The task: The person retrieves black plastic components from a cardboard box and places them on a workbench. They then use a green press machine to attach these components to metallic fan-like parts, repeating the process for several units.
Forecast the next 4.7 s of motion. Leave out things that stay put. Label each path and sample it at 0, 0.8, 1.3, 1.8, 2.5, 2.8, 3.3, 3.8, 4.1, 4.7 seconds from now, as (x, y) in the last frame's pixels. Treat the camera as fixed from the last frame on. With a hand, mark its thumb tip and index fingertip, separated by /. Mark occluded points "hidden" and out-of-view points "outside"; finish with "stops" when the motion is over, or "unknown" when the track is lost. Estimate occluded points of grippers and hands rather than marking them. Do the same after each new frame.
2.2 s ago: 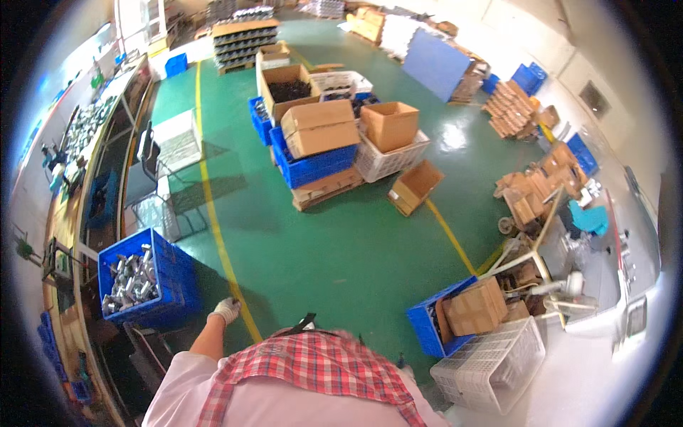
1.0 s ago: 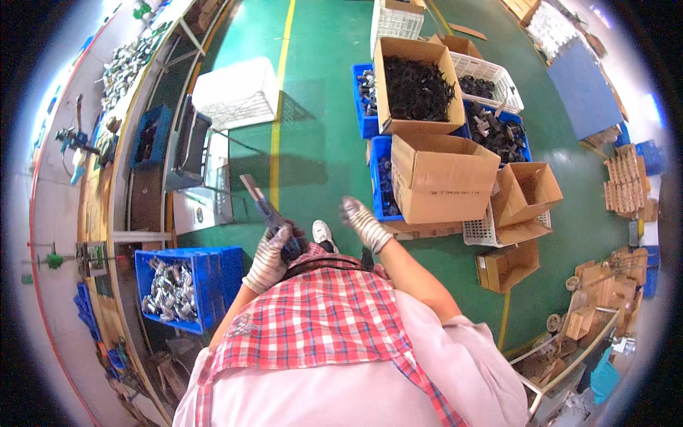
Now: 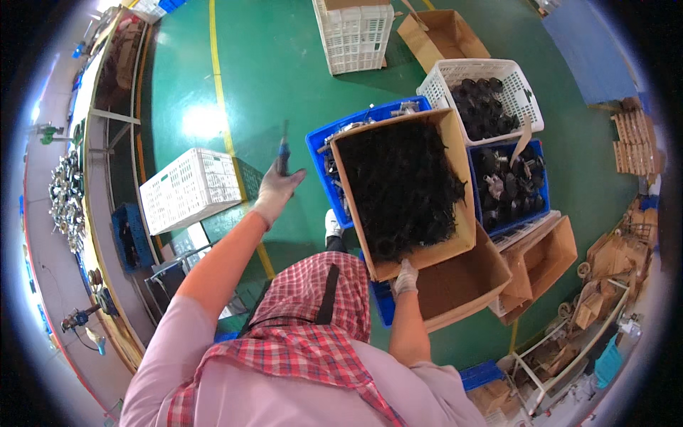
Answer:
blue-handled metal hand tool: (283, 154) (240, 161) (127, 237) (153, 240) (120, 77) (121, 68) (90, 80) (63, 114) (29, 158) hidden
cardboard box of black plastic rings: (403, 192) (315, 164) (162, 188) (150, 203) stops
left hand: (305, 174)/(288, 159) (240, 178)/(243, 176) (134, 237)/(135, 238) (153, 231)/(160, 232) (110, 75)/(127, 70) (115, 65)/(127, 63) (92, 117)/(98, 118) (129, 155)/(136, 159) (132, 172)/(139, 174) (117, 165)/(124, 167)
right hand: (406, 257)/(402, 258) (435, 240)/(438, 238) (207, 181)/(215, 179) (191, 193)/(200, 192) (128, 79)/(135, 85) (129, 67)/(136, 72) (93, 74)/(97, 79) (65, 112)/(68, 112) (32, 156)/(34, 158) unknown

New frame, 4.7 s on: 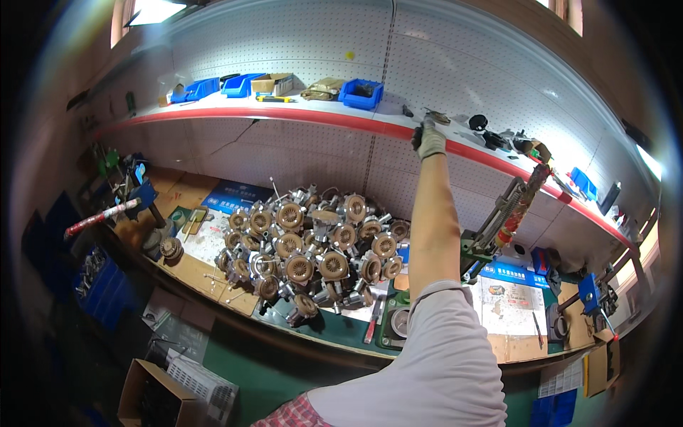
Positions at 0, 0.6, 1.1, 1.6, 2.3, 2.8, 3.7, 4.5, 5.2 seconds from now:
cardboard box of black plastic rings: (157, 398) (157, 398) (157, 398) (160, 415) (150, 409) stops
large bunch of black plastic rings: hidden hidden hidden hidden outside (176, 426) (170, 423) (141, 415) (114, 426)
left hand: (225, 401)/(223, 402) outside outside outside outside (162, 422)/outside outside outside/(144, 422) outside
right hand: (430, 112)/(421, 126) (257, 354)/(261, 368) (185, 399)/(195, 400) (174, 391)/(190, 395) (179, 410)/(196, 410) (169, 414)/(181, 411) (166, 415)/(172, 413) (140, 415)/(144, 404) outside/(119, 416)

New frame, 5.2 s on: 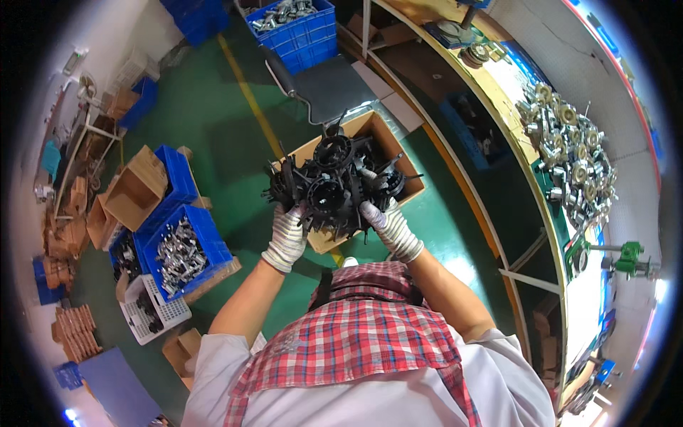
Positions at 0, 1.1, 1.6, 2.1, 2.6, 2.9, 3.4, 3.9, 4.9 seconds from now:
large bunch of black plastic rings: (334, 184) (580, 253) (588, 239) (599, 232) (602, 245) (600, 225) (585, 164) (543, 153) hidden
left hand: (304, 200)/(308, 183) (575, 239)/(573, 231) (584, 227)/(585, 225) (594, 216)/(592, 216) (602, 232)/(596, 233) (601, 214)/(598, 211) (583, 161)/(577, 155) (534, 165)/(522, 152) (318, 185)/(313, 183)
right hand: (362, 206)/(363, 172) (579, 276)/(581, 262) (587, 258)/(589, 254) (601, 245)/(600, 245) (600, 258)/(598, 256) (595, 240)/(596, 235) (588, 184)/(586, 177) (563, 175)/(545, 144) (424, 131)/(412, 129)

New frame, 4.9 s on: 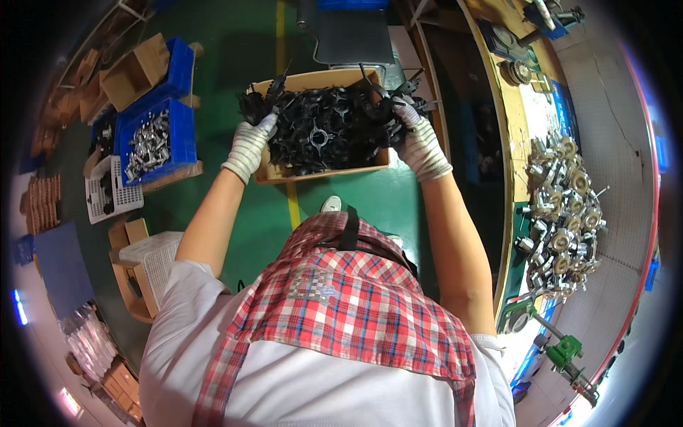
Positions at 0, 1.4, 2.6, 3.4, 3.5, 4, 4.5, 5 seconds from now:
small handful of black plastic rings: (263, 102) (550, 276) (594, 230) (598, 236) (599, 236) (596, 243) stops
handful of black plastic rings: (391, 110) (518, 309) (571, 249) stops
black spoked plastic ring: hidden hidden hidden hidden hidden (513, 266) (513, 280) (504, 293)
black spoked plastic ring: hidden hidden hidden hidden hidden (566, 226) (550, 220) (531, 227)
left hand: (276, 117)/(274, 114) (519, 229)/(512, 235) (563, 222)/(570, 217) (566, 221)/(571, 220) (566, 222)/(570, 220) (540, 211)/(538, 208) (523, 209)/(521, 200) (503, 213)/(507, 203)
right hand: (397, 102)/(388, 96) (526, 328)/(526, 305) (563, 247)/(571, 247) (545, 269)/(547, 263) (525, 268)/(527, 263) (512, 265)/(511, 267) (511, 281)/(510, 285) (505, 296)/(503, 296)

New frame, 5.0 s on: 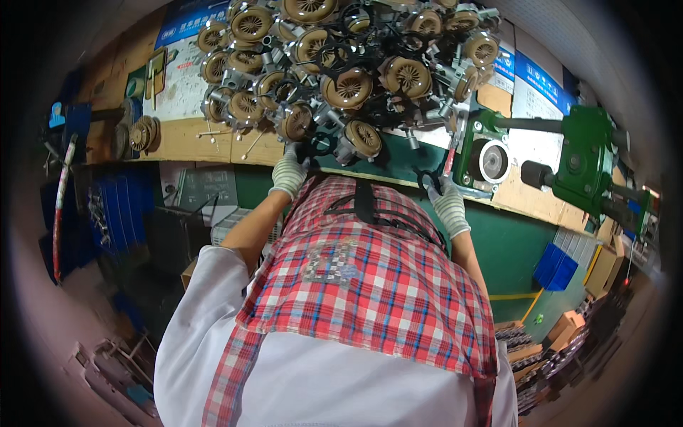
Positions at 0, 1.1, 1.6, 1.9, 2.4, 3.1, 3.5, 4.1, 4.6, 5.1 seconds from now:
cardboard box of black plastic rings: (190, 275) (224, 295) (228, 292) (225, 291) (224, 276) (227, 300) (220, 297) stops
black spoked plastic ring: (428, 180) (416, 231) (343, 245) (315, 222) (310, 208) (368, 258) (418, 239) (408, 54) hidden hidden
black spoked plastic ring: hidden (295, 204) (295, 204) (295, 204) (302, 197) (365, 241) (429, 223) (401, 41) hidden hidden
black spoked plastic ring: (319, 144) hidden hidden hidden hidden (326, 156) stops
left hand: (310, 159)/(299, 145) (258, 303)/(244, 304) (242, 271)/(234, 274) (242, 280)/(235, 280) (240, 285)/(232, 285) (242, 271)/(225, 275) (285, 271)/(270, 266) (345, 169)/(327, 147) (349, 165)/(336, 143) (350, 165)/(337, 148)
right hand: (429, 186)/(434, 179) (418, 232)/(423, 223) (343, 241)/(344, 235) (313, 217)/(313, 216) (307, 207)/(308, 204) (370, 250)/(368, 243) (425, 236)/(423, 224) (404, 57)/(396, 40) (444, 120)/(441, 99) (434, 188)/(436, 172)

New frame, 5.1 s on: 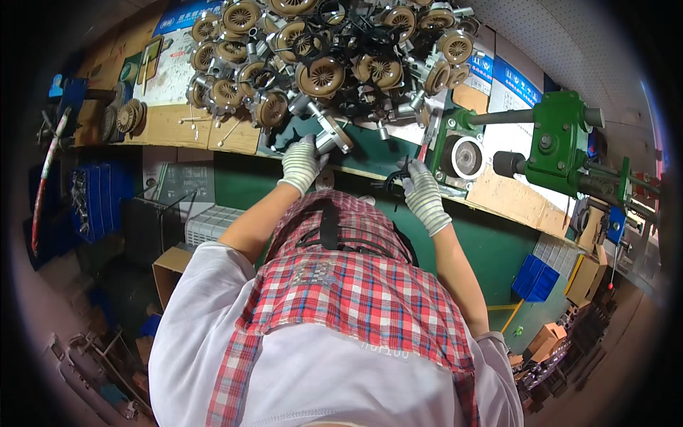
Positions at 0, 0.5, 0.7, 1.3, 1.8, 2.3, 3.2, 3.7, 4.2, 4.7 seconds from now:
metal pump housing with tan impeller: (331, 135) (355, 142) (370, 156) (398, 161) (403, 162) (404, 163) (393, 162) (389, 162) (386, 161) (383, 163)
black spoked plastic ring: (399, 184) (378, 188) (398, 204) (430, 191) (422, 177) (421, 203) (397, 167) (396, 166) stops
left hand: (323, 158)/(312, 141) (353, 165)/(337, 142) (371, 171)/(352, 151) (389, 168)/(392, 148) (392, 163)/(399, 139) (408, 203)/(412, 193) (377, 169)/(390, 147) (394, 157)/(396, 145) (387, 144)/(393, 147) (388, 168)/(383, 154)
right hand: (405, 180)/(408, 165) (384, 183)/(386, 169) (402, 198)/(406, 189) (438, 189)/(431, 187) (431, 177)/(424, 175) (432, 205)/(446, 190) (402, 170)/(415, 156) (406, 164)/(412, 149) (392, 174)/(400, 149) (389, 173)/(399, 149)

